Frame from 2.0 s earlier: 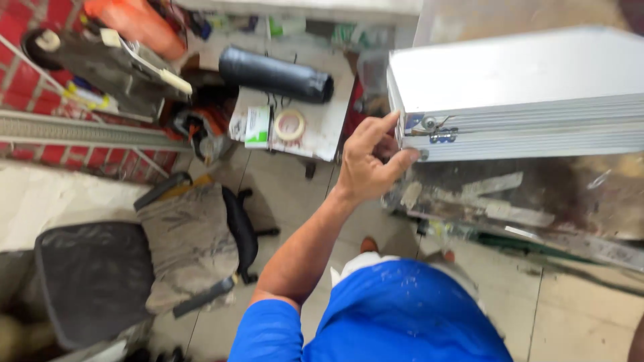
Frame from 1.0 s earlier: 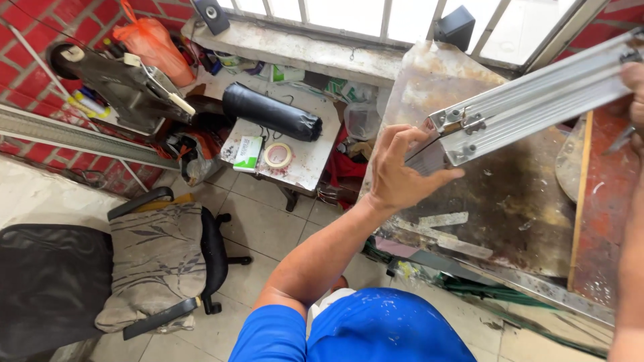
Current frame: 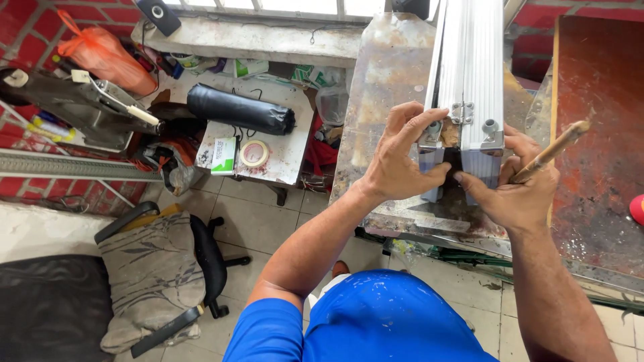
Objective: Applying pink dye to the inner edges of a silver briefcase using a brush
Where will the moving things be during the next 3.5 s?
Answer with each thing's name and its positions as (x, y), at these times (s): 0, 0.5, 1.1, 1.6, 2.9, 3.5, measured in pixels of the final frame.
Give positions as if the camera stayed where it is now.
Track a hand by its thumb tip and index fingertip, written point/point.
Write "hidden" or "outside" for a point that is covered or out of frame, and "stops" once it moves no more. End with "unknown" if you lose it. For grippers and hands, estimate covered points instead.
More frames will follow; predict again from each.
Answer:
silver aluminum briefcase: (465, 90) (474, 89) (483, 90) (481, 98) (461, 54) (491, 86)
wooden-handled paintbrush: (543, 157) (522, 169) (491, 181) (493, 179) (451, 145) (550, 184)
left hand: (442, 165)/(443, 114) (437, 162)/(437, 111) (439, 164)/(427, 109) (435, 164)/(415, 108) (424, 138)/(399, 83) (482, 183)/(490, 92)
right hand: (463, 174)/(495, 140) (461, 177)/(505, 151) (458, 176)/(497, 148) (458, 175)/(500, 149) (448, 153)/(485, 122) (485, 173)/(538, 160)

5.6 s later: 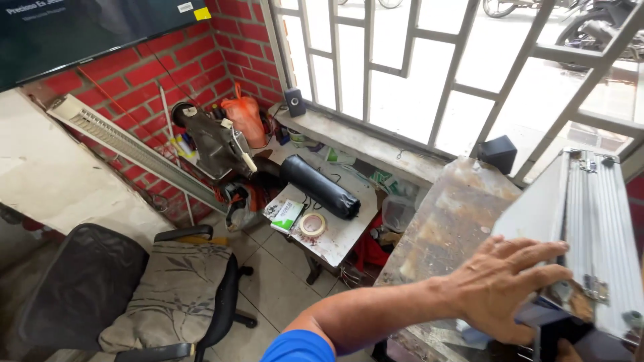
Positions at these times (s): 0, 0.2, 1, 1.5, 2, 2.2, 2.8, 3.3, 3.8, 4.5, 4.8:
silver aluminum briefcase: (574, 246) (559, 252) (544, 251) (548, 254) (552, 250) (560, 256) (559, 259) (565, 259) (553, 257) (536, 250) (532, 247)
left hand: (539, 336)/(572, 267) (515, 340)/(561, 282) outside/(541, 283) (498, 301)/(540, 238) (500, 294)/(529, 235) (496, 290)/(524, 232) (489, 286)/(519, 232) (493, 291)/(530, 231) (510, 342)/(544, 244) (515, 319)/(510, 256) (512, 311)/(508, 252)
right hand: (547, 335)/(598, 318) (568, 351)/(628, 359) (556, 352)/outside (555, 353)/outside (548, 354)/outside (539, 350)/(586, 360) (536, 349)/(583, 354) (545, 343)/(593, 354) (556, 342)/(608, 350) (536, 333)/(579, 338) (533, 332)/(579, 340)

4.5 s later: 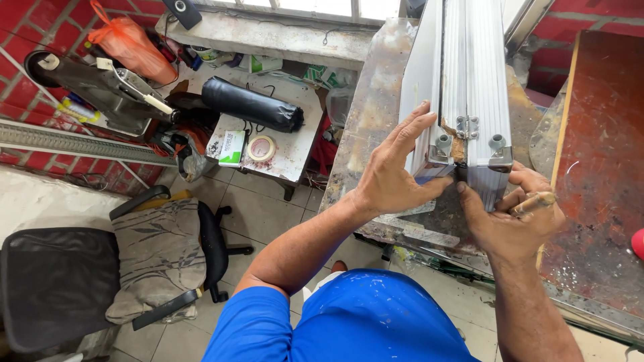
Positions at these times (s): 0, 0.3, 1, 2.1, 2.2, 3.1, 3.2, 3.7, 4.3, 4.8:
silver aluminum briefcase: (458, 101) (453, 98) (448, 77) (432, 82) (431, 75) (439, 70) (441, 73) (434, 75) (441, 81) (473, 64)
wooden-handled paintbrush: (530, 205) (516, 198) (428, 120) (445, 160) (444, 162) (416, 208) (420, 207) (435, 208) (485, 198) outside
left hand: (445, 179)/(430, 117) (442, 172)/(428, 114) (410, 126)/(386, 58) (410, 146)/(391, 80) (404, 150)/(388, 86) (398, 161)/(391, 100) (399, 162)/(393, 103) (400, 166)/(387, 104) (416, 159)/(398, 96) (433, 43)/outside
right hand: (466, 185)/(504, 175) (464, 184)/(504, 178) (432, 136)/(470, 104) (428, 154)/(463, 130) (426, 157)/(463, 136) (422, 171)/(457, 154) (421, 171)/(458, 157) (426, 173)/(463, 155) (441, 166)/(480, 150) (485, 42)/(543, 8)

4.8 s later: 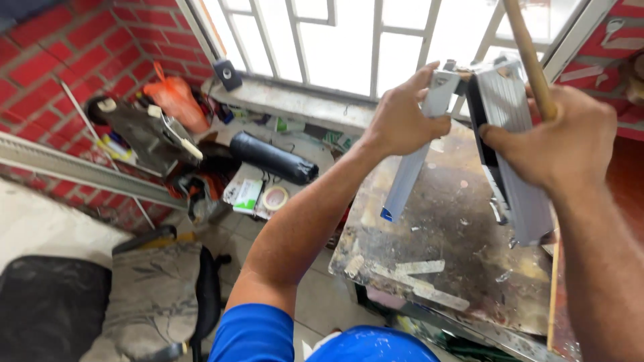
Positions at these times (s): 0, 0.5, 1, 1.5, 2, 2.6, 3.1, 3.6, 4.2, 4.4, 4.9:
silver aluminum briefcase: (478, 141) (486, 85) (477, 90) (477, 100) (475, 112) (451, 117) (384, 137) (335, 186) (330, 220) (331, 229) (357, 166)
wooden-handled paintbrush: (530, 65) outside outside outside outside (433, 17) hidden hidden (223, 184) (223, 190) (289, 179)
left hand: (446, 122)/(435, 60) (440, 70)/(442, 17) (433, 70)/(431, 13) (425, 81)/(434, 25) (423, 98)/(428, 37) (415, 106)/(409, 46) (347, 128)/(334, 77) (306, 162)/(281, 128) (294, 192)/(271, 170) (298, 201)/(278, 182) (339, 238)/(326, 228)
right hand: (487, 126)/(531, 106) (498, 56)/(528, 13) (478, 58)/(517, 41) (482, 73)/(518, 55) (482, 92)/(521, 68) (468, 99)/(508, 84) unknown

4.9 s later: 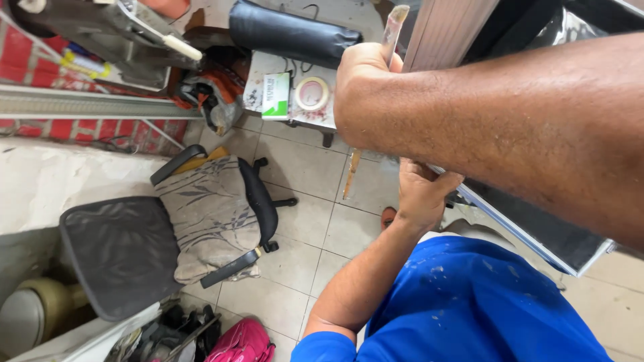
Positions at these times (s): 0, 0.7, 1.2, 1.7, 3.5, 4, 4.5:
silver aluminum briefcase: (513, 40) (588, 68) (600, 68) (592, 78) (577, 154) (582, 151) (596, 134)
wooden-handled paintbrush: (377, 90) (448, 41) (441, 46) outside hidden hidden hidden
left hand: (463, 169)/(437, 155) (499, 173)/(477, 162) (469, 111)/(437, 91) (464, 80)/(445, 66) (515, 86)/(518, 100) (502, 84)/(499, 94) (491, 90)/(504, 95)
right hand: (393, 123)/(393, 117) (448, 103)/(447, 91) (412, 73)/(422, 73) outside unknown

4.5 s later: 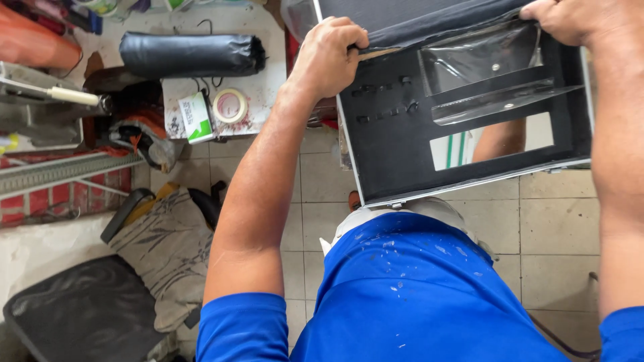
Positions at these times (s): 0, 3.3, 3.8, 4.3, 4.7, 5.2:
silver aluminum briefcase: (458, 65) (486, 54) stops
left hand: (347, 50)/(360, 52) outside outside outside outside outside

